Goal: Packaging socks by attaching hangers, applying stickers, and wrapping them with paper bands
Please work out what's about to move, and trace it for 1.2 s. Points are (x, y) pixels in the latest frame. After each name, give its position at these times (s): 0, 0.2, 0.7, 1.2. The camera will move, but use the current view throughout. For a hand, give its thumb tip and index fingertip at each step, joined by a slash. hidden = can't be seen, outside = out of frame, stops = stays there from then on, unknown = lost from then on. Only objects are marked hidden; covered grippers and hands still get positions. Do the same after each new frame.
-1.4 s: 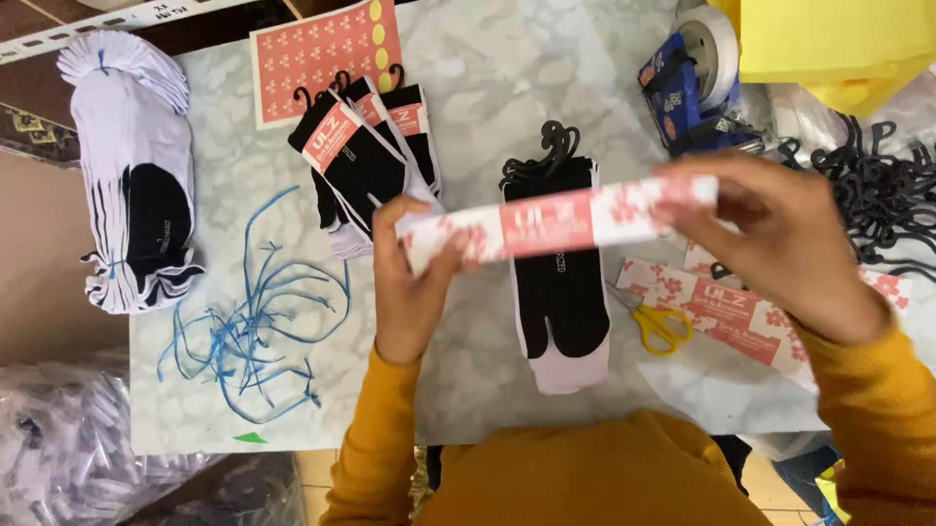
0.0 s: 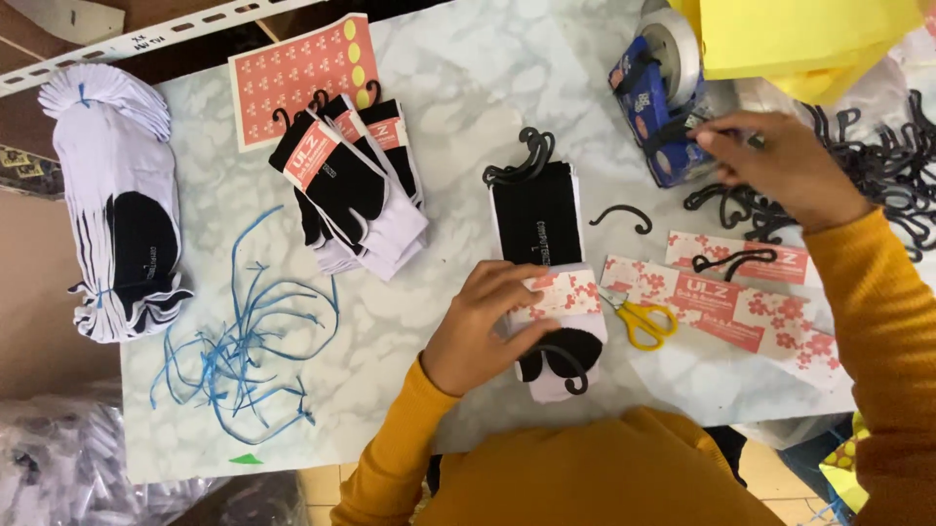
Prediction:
pink and white floral paper band: (557, 295) (558, 294) (566, 302) (542, 265)
black and white sock pair: (559, 330) (560, 331) (567, 337) (550, 298)
left hand: (555, 323)/(538, 303) (558, 317)/(537, 306) (565, 319)/(545, 311) (509, 269)/(491, 261)
right hand: (716, 122)/(707, 125) (718, 155)/(716, 152) (580, 301)/(590, 261) (687, 306)/(687, 271)

